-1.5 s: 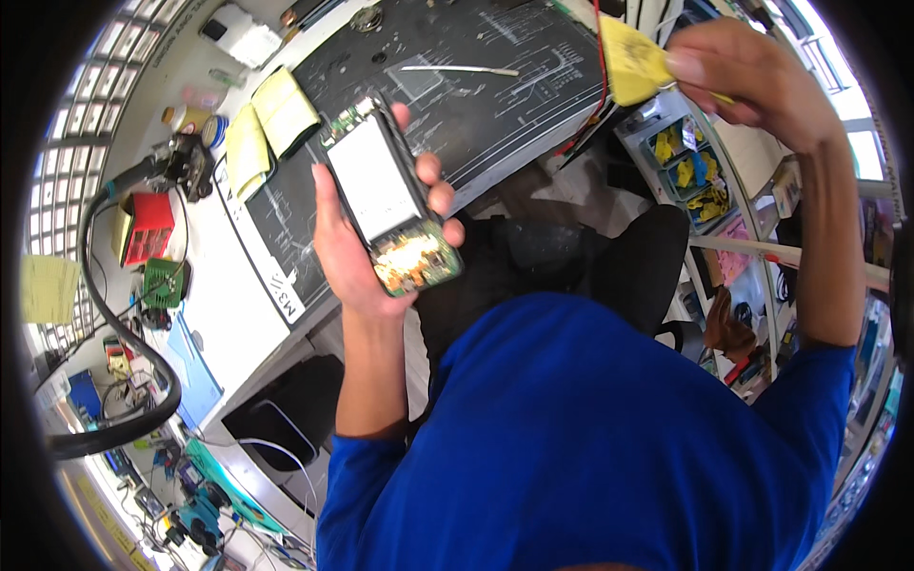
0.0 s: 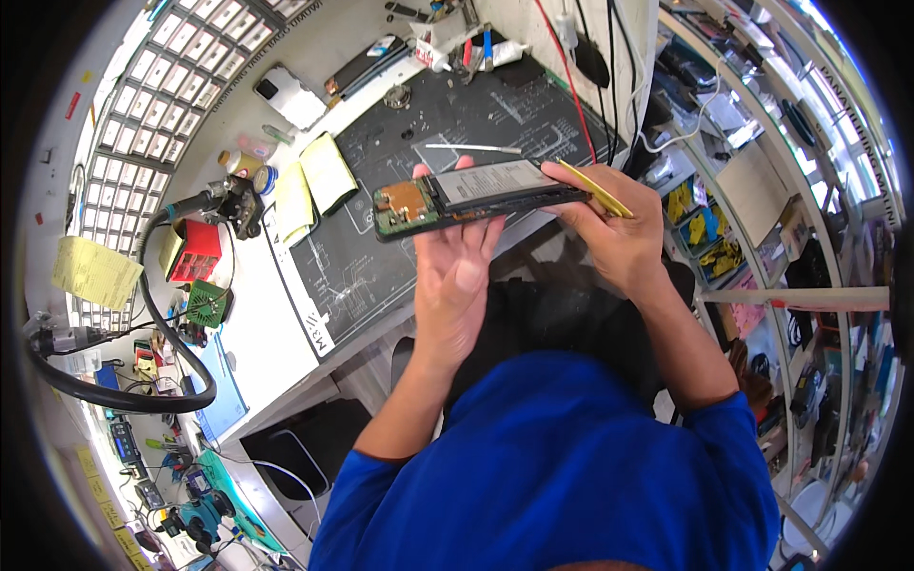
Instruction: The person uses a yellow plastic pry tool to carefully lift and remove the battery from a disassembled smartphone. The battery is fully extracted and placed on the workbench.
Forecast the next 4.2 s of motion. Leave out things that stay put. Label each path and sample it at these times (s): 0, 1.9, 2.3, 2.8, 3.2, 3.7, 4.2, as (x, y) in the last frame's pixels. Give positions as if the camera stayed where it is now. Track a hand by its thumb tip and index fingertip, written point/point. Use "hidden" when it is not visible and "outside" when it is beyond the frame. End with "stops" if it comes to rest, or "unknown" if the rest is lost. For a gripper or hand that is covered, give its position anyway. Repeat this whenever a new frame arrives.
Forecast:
opened smartphone with battery: (478, 197) (430, 251) (422, 250) (430, 236) (401, 250) (397, 256) (412, 256)
yellow plastic pry tool: (596, 188) (464, 187) (463, 197) (485, 170) (524, 291) (481, 280) (448, 294)
left hand: (452, 247)/(437, 167) (452, 281)/(412, 198) (462, 282)/(409, 199) (473, 260)/(410, 183) (465, 270)/(364, 187) (458, 283)/(365, 194) (470, 278)/(382, 202)
right hand: (549, 211)/(548, 166) (531, 279)/(504, 203) (532, 270)/(495, 184) (530, 257)/(498, 165) (537, 300)/(505, 235) (510, 292)/(487, 257) (479, 305)/(460, 273)

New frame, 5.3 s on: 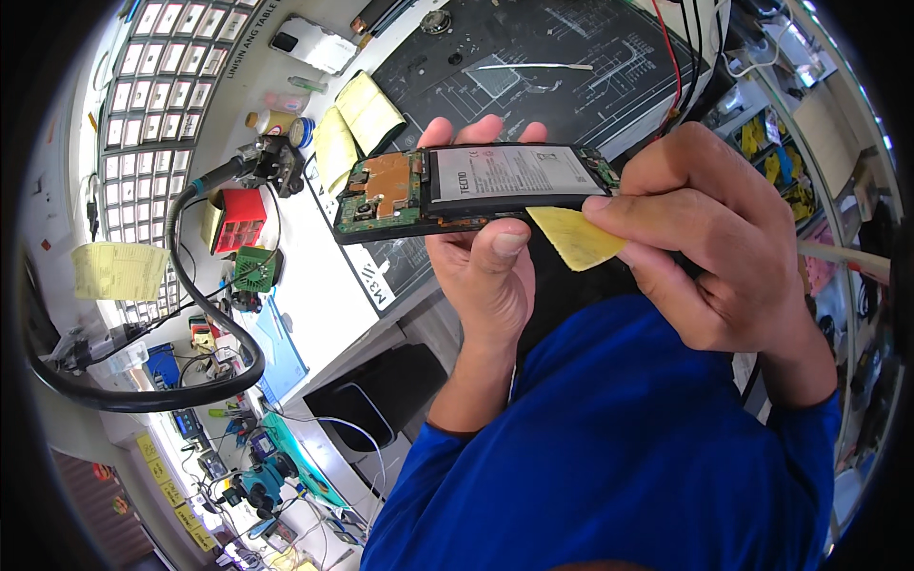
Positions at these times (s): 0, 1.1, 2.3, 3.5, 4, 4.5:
opened smartphone with battery: (471, 190) (445, 191) (402, 186) (413, 193) (429, 176) (464, 173)
yellow plastic pry tool: (583, 238) (533, 234) (451, 230) (451, 241) (449, 220) (502, 208)
left hand: (515, 229)/(436, 122) (337, 268)/(395, 116) (267, 221)/(291, 133) (280, 268)/(286, 166) (294, 212)/(327, 128) (326, 174)/(364, 102)
right hand: (636, 238)/(601, 207) (596, 226)/(559, 200) (503, 240)/(498, 222) (520, 257)/(503, 235) (524, 239)/(505, 227) (563, 235)/(555, 217)

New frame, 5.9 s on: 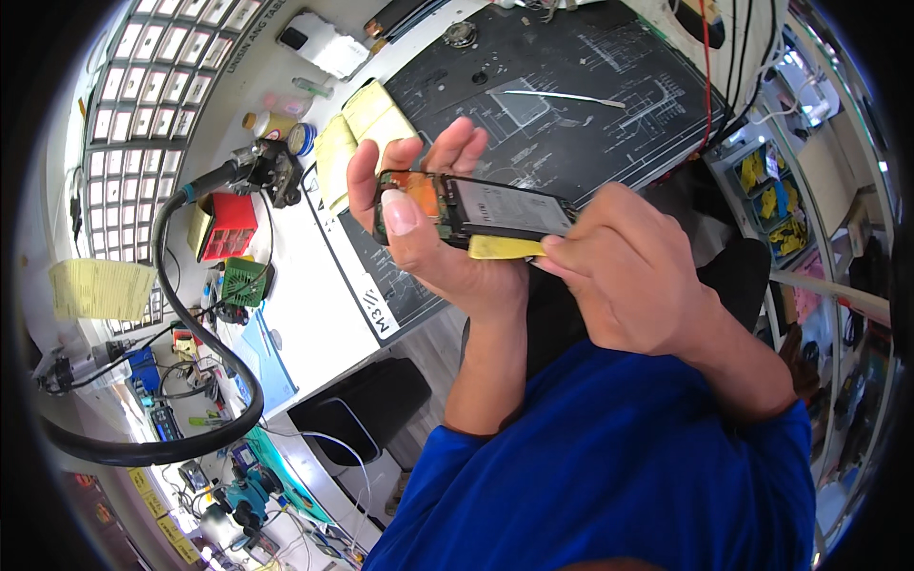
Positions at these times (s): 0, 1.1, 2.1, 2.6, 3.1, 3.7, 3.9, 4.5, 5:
opened smartphone with battery: (476, 211) (484, 222) (495, 206) (520, 214) (506, 220) (511, 227) (507, 243) (505, 236) (492, 228)
yellow plastic pry tool: (510, 248) (532, 271) (539, 247) (570, 253) (553, 274) (556, 287) (568, 298) (547, 290) (529, 280)
left hand: (367, 205)/(362, 142) (341, 224)/(358, 136) (379, 181)/(390, 120) (440, 173)/(415, 120) (382, 204)/(390, 128) (369, 232)/(409, 138) (386, 261)/(392, 152) (375, 242)/(417, 162) (372, 243)/(399, 166)
right hand: (555, 257)/(560, 247) (567, 289)/(567, 255) (571, 269)/(585, 254) (604, 279)/(616, 264) (588, 288)/(599, 278) (587, 297)/(591, 279) (589, 302)/(597, 284) (581, 297)/(587, 290) (568, 293)/(573, 277)

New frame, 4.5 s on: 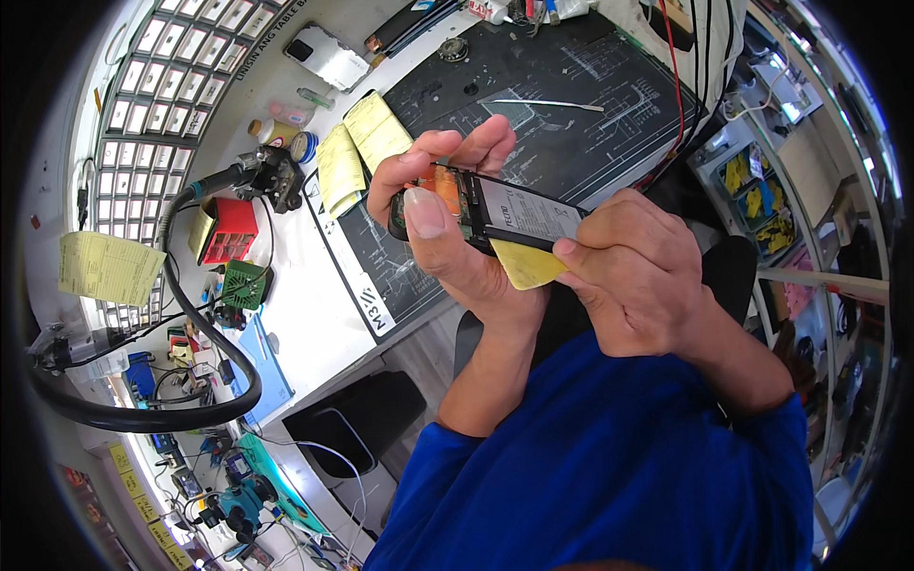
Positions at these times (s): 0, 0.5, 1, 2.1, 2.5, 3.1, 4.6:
opened smartphone with battery: (493, 211) (481, 206) (469, 209) (444, 226) (448, 230) (458, 226) (454, 223)
yellow plastic pry tool: (533, 264) (516, 257) (502, 262) (533, 282) (504, 280) (564, 291) (483, 266)
left hand: (380, 214)/(417, 151) (378, 215)/(401, 154) (372, 229)/(384, 170) (318, 246)/(336, 171) (333, 268)/(342, 178) (329, 247)/(349, 171) (338, 240)/(354, 180)
right hand: (564, 272)/(568, 259) (552, 270)/(555, 249) (550, 272)/(547, 251) (556, 286)/(565, 267) (537, 279)/(531, 263) (579, 295)/(582, 275) (527, 283)/(528, 276)

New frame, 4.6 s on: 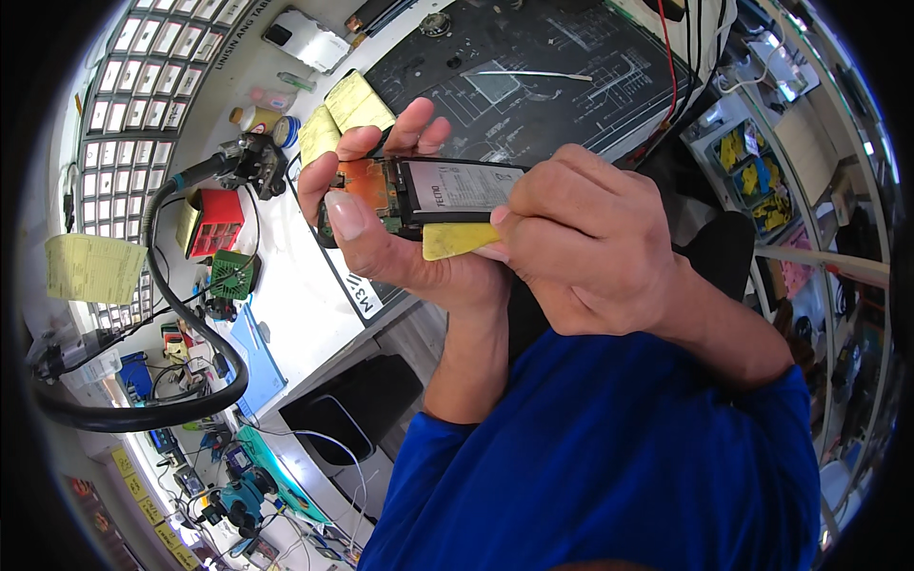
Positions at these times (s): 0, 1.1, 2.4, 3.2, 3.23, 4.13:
opened smartphone with battery: (431, 194) (401, 181) (402, 183) (402, 189) (401, 189) (391, 184)
yellow plastic pry tool: (464, 238) (433, 227) (434, 231) (429, 241) (429, 241) (422, 232)
left hand: (307, 217)/(326, 155) (281, 208)/(311, 141) (277, 244)/(292, 149) (278, 256)/(288, 158) (277, 254)/(290, 157) (280, 259)/(285, 165)
right hand: (513, 255)/(513, 248) (494, 243)/(485, 228) (496, 256)/(485, 233) (495, 264)/(492, 248) (496, 262)/(490, 246) (494, 239)/(472, 223)

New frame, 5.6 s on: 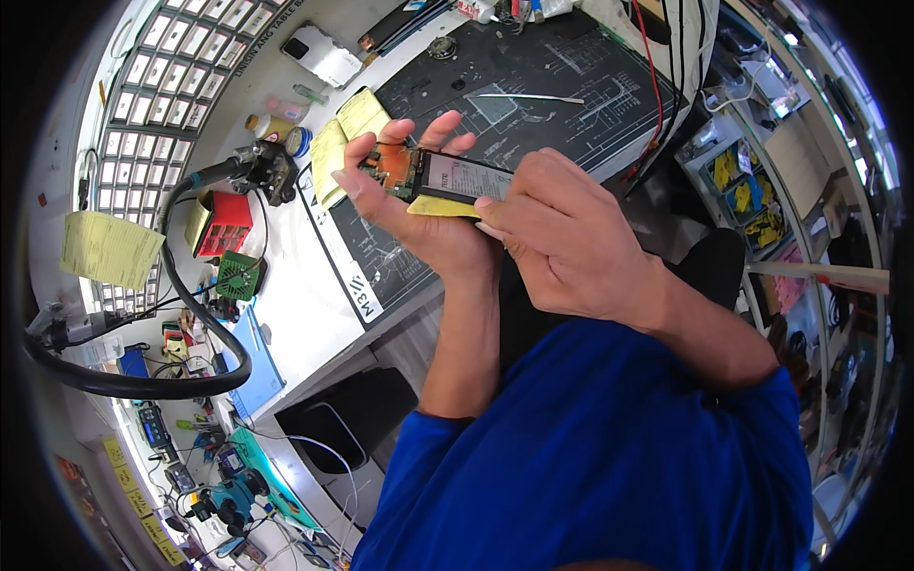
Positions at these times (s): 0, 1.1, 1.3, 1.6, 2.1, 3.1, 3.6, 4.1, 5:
opened smartphone with battery: (440, 176) (436, 183) (436, 174) (446, 182) (467, 213) (432, 157) (452, 170) (481, 179) (401, 180)
yellow plastic pry tool: (447, 207) (448, 215) (458, 194) (466, 205) (486, 250) (445, 198) (464, 192) (499, 194) (543, 181)
left hand: (332, 187)/(376, 134) (313, 212)/(343, 134) (326, 173)/(353, 114) (424, 215)/(400, 124) (365, 279)/(390, 150) (318, 188)/(357, 113) (373, 175)/(370, 122) (432, 152)/(424, 123) (324, 160)/(317, 140)
right hand: (506, 240)/(496, 220) (500, 233)/(497, 219) (501, 214)/(502, 203) (527, 223)/(511, 205) (538, 252)/(524, 235) (492, 217)/(488, 208) (507, 207)/(504, 191) (535, 226)/(547, 214) (574, 210)/(586, 199)

